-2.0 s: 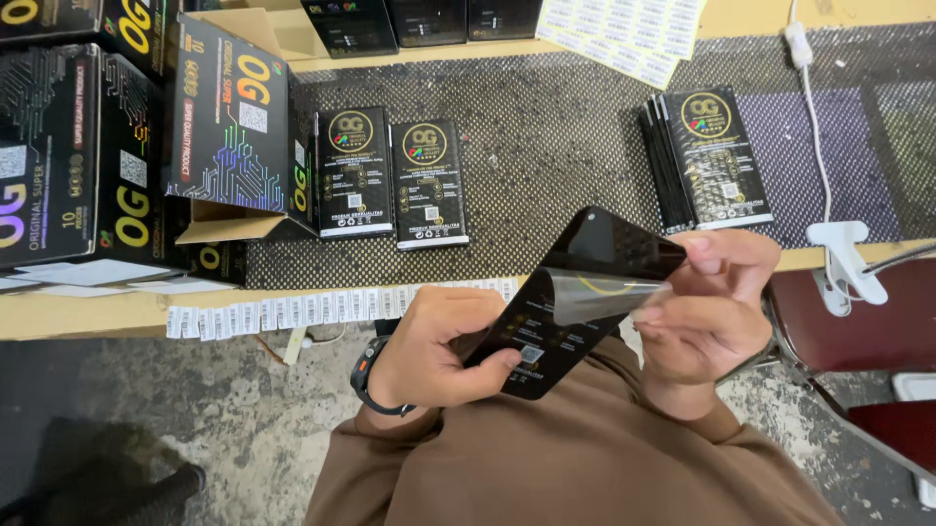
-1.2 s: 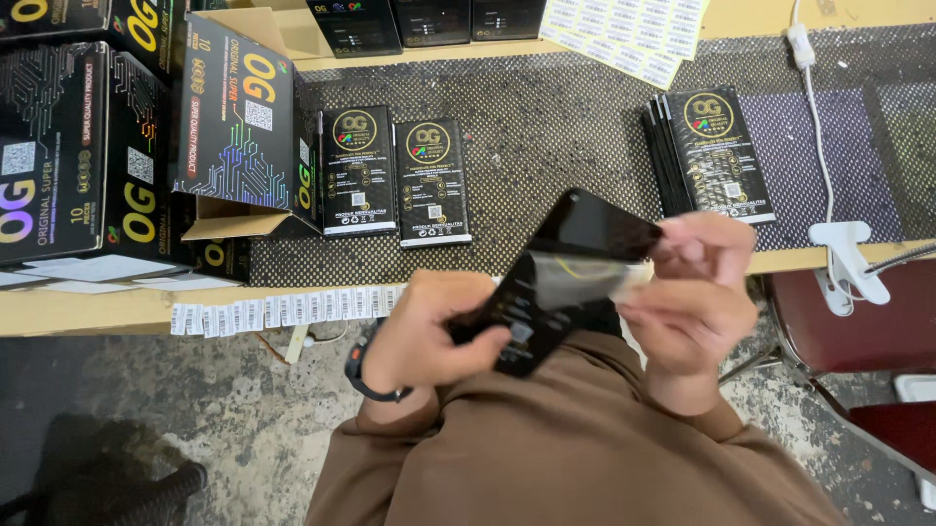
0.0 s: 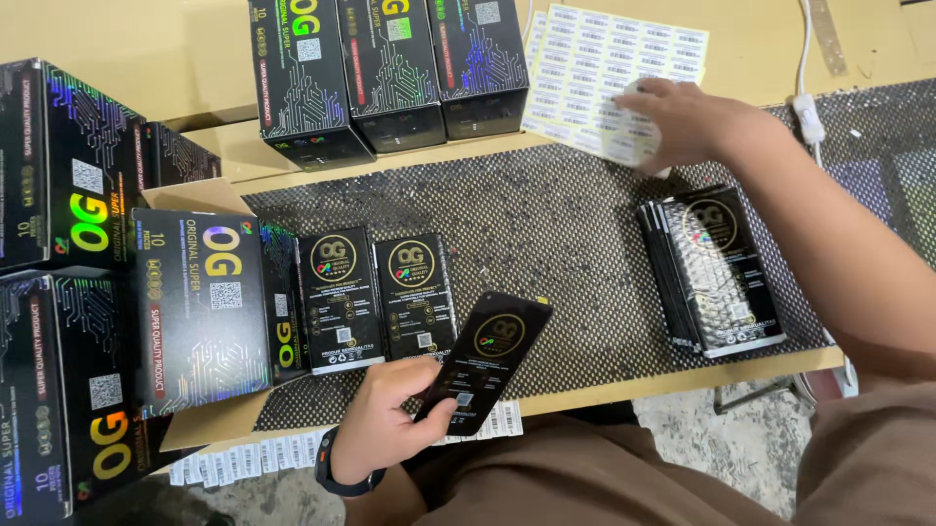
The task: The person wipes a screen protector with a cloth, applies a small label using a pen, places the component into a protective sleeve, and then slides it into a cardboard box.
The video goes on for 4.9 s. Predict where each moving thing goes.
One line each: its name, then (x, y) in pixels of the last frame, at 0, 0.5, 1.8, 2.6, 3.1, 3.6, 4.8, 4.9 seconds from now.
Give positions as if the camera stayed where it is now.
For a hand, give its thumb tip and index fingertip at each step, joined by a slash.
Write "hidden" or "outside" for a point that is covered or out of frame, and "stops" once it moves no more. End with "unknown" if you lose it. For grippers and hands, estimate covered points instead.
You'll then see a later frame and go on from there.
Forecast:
black phone screen with OG film: (484, 362) (486, 368) (486, 366) (492, 371) (491, 374) (489, 359) (521, 411) (522, 411)
sheet of barcode labels: (620, 70) (633, 51) (681, 58) stops
small white label: hidden hidden hidden (658, 136) (660, 135) (656, 248) (550, 436) (546, 438)
left hand: (452, 406)/(416, 412) (453, 410)/(418, 417) (453, 407)/(423, 415) (460, 411)/(437, 416) (458, 415)/(436, 422) (476, 414)/(485, 390) (516, 457)/(509, 418) (516, 457)/(508, 419)
right hand: (638, 187)/(613, 105) (728, 87)/(711, 79) (670, 157)/(659, 144) (653, 158)/(647, 155) (651, 161)/(653, 159) (673, 237)/(671, 241) (550, 438)/(555, 421) (552, 437)/(557, 421)

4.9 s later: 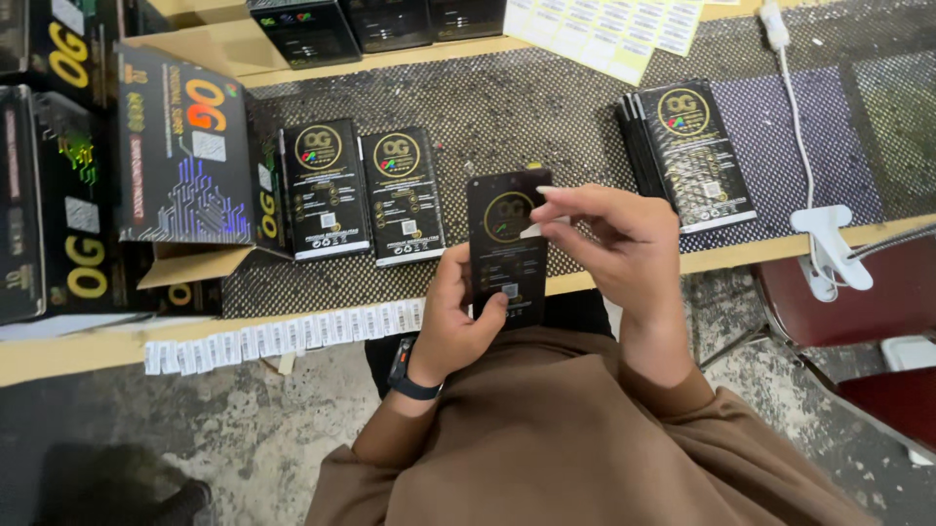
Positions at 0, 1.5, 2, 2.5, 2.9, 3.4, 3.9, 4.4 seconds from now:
black phone screen with OG film: (509, 250) (509, 299) (507, 301) (508, 294) (534, 291) (502, 266) (458, 199) (420, 159)
small white label: (532, 231) (521, 268) (517, 269) (519, 259) (528, 253) (506, 217) (460, 145) (417, 137)
left hand: (503, 296)/(496, 257) (511, 349)/(508, 326) (512, 349)/(501, 314) (511, 344)/(488, 310) (520, 351)/(507, 304) (487, 318)/(476, 269) (452, 241)/(437, 206) (425, 176)/(412, 160)
right hand: (539, 235)/(544, 205) (523, 265)/(584, 246) (516, 269)/(577, 239) (512, 254)/(574, 216) (509, 234)/(611, 168) (555, 232)/(550, 150) outside outside

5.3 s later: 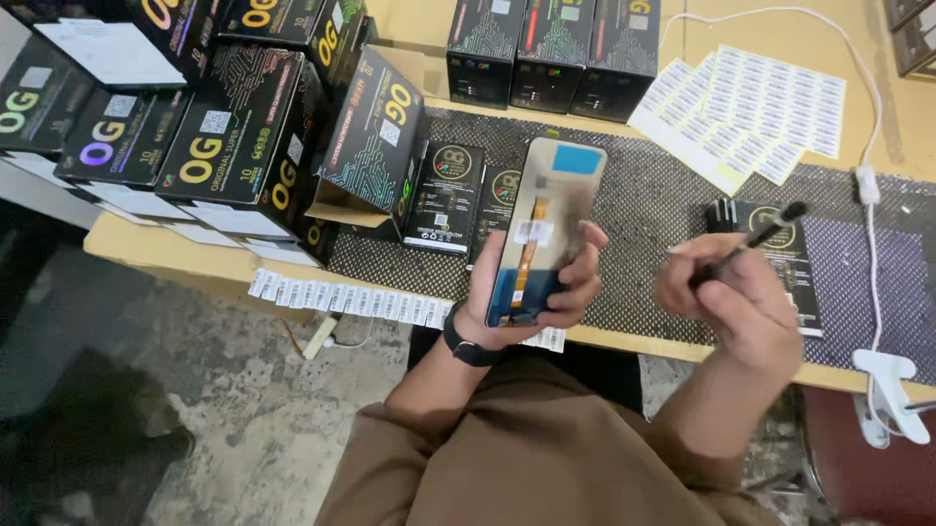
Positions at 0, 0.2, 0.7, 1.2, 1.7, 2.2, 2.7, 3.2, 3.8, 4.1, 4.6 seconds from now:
black phone screen with OG film: (546, 234) (561, 265) (606, 260) (596, 247) (604, 279) (613, 279) (615, 278) (618, 286) (620, 294) stops
ballpoint pen: (746, 244) (723, 281) (790, 252) (714, 199) (684, 232) (769, 232) (724, 225) (724, 212) (735, 219) (737, 224) (741, 229)
clear and black pen cap: (693, 281) (663, 303) (690, 300) hidden hidden hidden (658, 228) stops
small white label: hidden hidden (612, 191) (610, 192) (622, 224) (636, 235) (639, 245) (643, 256) (646, 265) stops
left hand: (536, 244)/(593, 250) (510, 266)/(618, 288) (593, 293)/(595, 253) (575, 283)/(572, 245) (572, 313)/(577, 271) (584, 312)/(590, 266) (587, 309)/(595, 270) (596, 310)/(604, 311) (597, 321)/(615, 304) stops
right hand: (708, 297)/(678, 261) (677, 304)/(663, 296) (746, 269)/(739, 258) (708, 216)/(697, 208) (662, 212)/(651, 206) (826, 345)/(749, 328) (660, 273)/(676, 275) (660, 272)/(684, 275) (662, 294)/(686, 276) (663, 293)/(690, 279) (667, 292)/(690, 283)

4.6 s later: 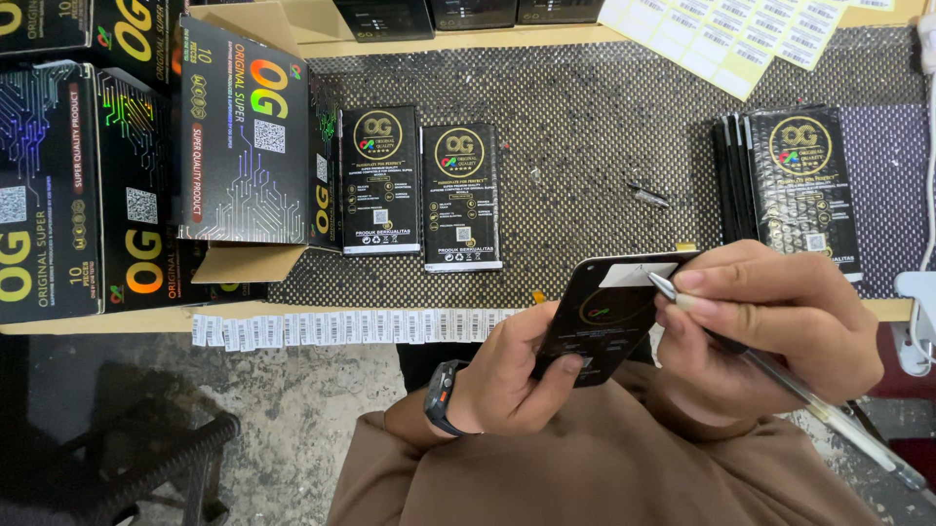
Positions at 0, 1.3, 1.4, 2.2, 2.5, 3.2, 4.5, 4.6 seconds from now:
black phone screen with OG film: (604, 319) (607, 314) (606, 314) (606, 317) (605, 321) (607, 333) (617, 342) (616, 341)
ballpoint pen: (785, 380) (787, 373) (789, 373) (793, 378) (884, 341) (768, 403) (776, 398) (776, 399)
small white label: (636, 275) (637, 270) (636, 268) (637, 270) (629, 273) (633, 279) (642, 294) (643, 291)
left hand: (577, 365)/(596, 337) (577, 365)/(596, 329) (578, 363)/(596, 326) (580, 367)/(595, 336) (568, 366)/(575, 309) (569, 390)/(571, 323) (577, 404)/(578, 330) (575, 399)/(594, 347)
right hand: (664, 310)/(696, 304) (660, 302)/(696, 303) (661, 304)/(690, 308) (661, 312)/(693, 312) (839, 300)/(748, 288) (663, 301)/(677, 300) (692, 329)/(675, 331) (708, 328)/(675, 328)

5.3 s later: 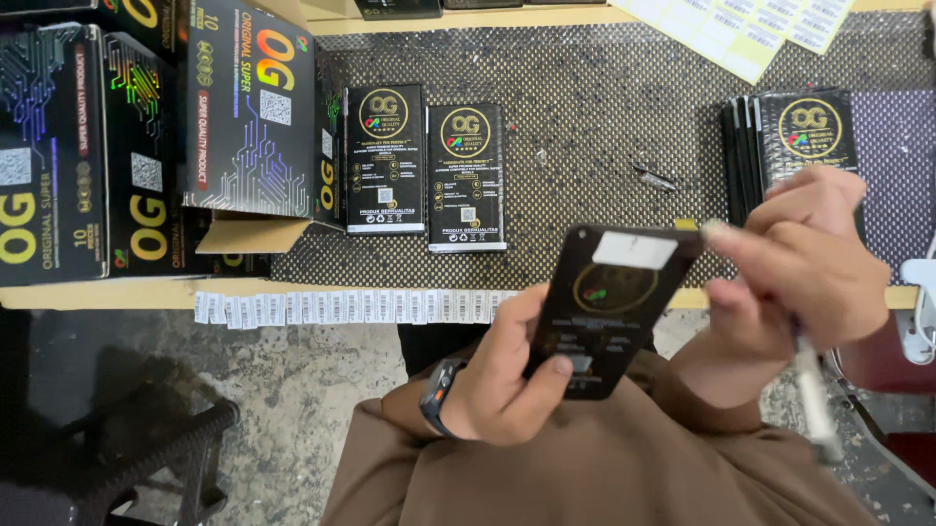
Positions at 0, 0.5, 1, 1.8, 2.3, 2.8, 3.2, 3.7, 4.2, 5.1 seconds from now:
black phone screen with OG film: (605, 310) (603, 283) (603, 286) (609, 296) (581, 285) (642, 263) (780, 233) (745, 207) (794, 212) (648, 155)
black OG protective sleeve: (467, 175) (467, 175) (467, 175) (467, 175) (467, 175) (467, 175) (464, 176) (510, 188) (516, 187) (559, 237)
ballpoint pen: (804, 365) (788, 237) (769, 211) (814, 208) (653, 310) (705, 304) (810, 304) (780, 279) (815, 296) (694, 251)
small white label: (635, 251) (631, 221) (636, 223) (649, 238) (605, 220) (682, 200) (876, 192) (840, 160) (918, 180) (706, 123)
left hand: (564, 368)/(569, 295) (558, 328)/(568, 266) (563, 323)/(574, 261) (568, 332)/(584, 271) (545, 320)/(552, 267) (594, 327)/(605, 262) (509, 268)/(494, 225) (527, 265)/(510, 222) (541, 245)/(516, 176) (605, 297)/(544, 185)
right hand: (716, 307)/(703, 245) (653, 219)/(640, 227) (677, 198)/(637, 227) (759, 190)/(673, 203) (603, 328)/(572, 308) (621, 306)/(631, 282) (738, 298)/(773, 275) (704, 271)/(733, 228) (728, 276)/(780, 221) (623, 234)/(629, 215)

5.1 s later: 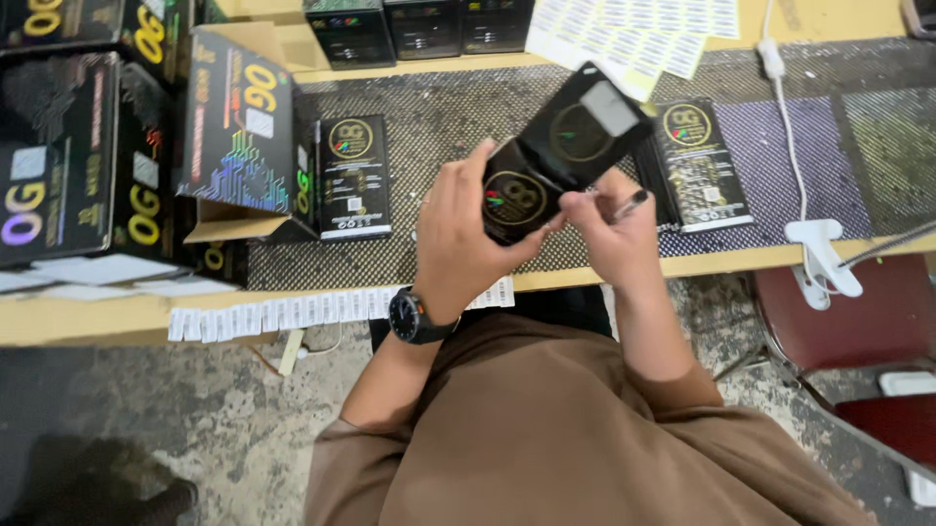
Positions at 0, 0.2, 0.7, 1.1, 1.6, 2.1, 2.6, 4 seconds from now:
black phone screen with OG film: (573, 139) (549, 153) (524, 208) (567, 183) (523, 194) hidden hidden hidden
black OG protective sleeve: (512, 205) (508, 211) (486, 258) (498, 319) (487, 295) (349, 285) (366, 259) (468, 230)
ballpoint pen: (622, 210) (615, 226) (663, 229) (725, 111) (613, 163) (571, 283) (573, 293) (506, 254)
small white label: (610, 108) (563, 144) (528, 201) hidden hidden hidden hidden hidden
small barcode sticker: (503, 290) (503, 290) (503, 290) (503, 290) (503, 290) (503, 290) (502, 287) (471, 242)
left hand: (552, 235)/(493, 145) (546, 235)/(483, 150) (505, 299)/(524, 208) (472, 307)/(587, 291) (455, 281)/(576, 259) (321, 256)/(345, 210) (374, 261)/(349, 227) (438, 238)/(433, 201)
right hand: (565, 205)/(567, 189) (560, 214)/(559, 190) (604, 231)/(577, 181) (623, 134)/(614, 113) (538, 209)/(537, 202) (547, 304)/(524, 304) (537, 310)/(516, 301) (466, 258)/(482, 235)

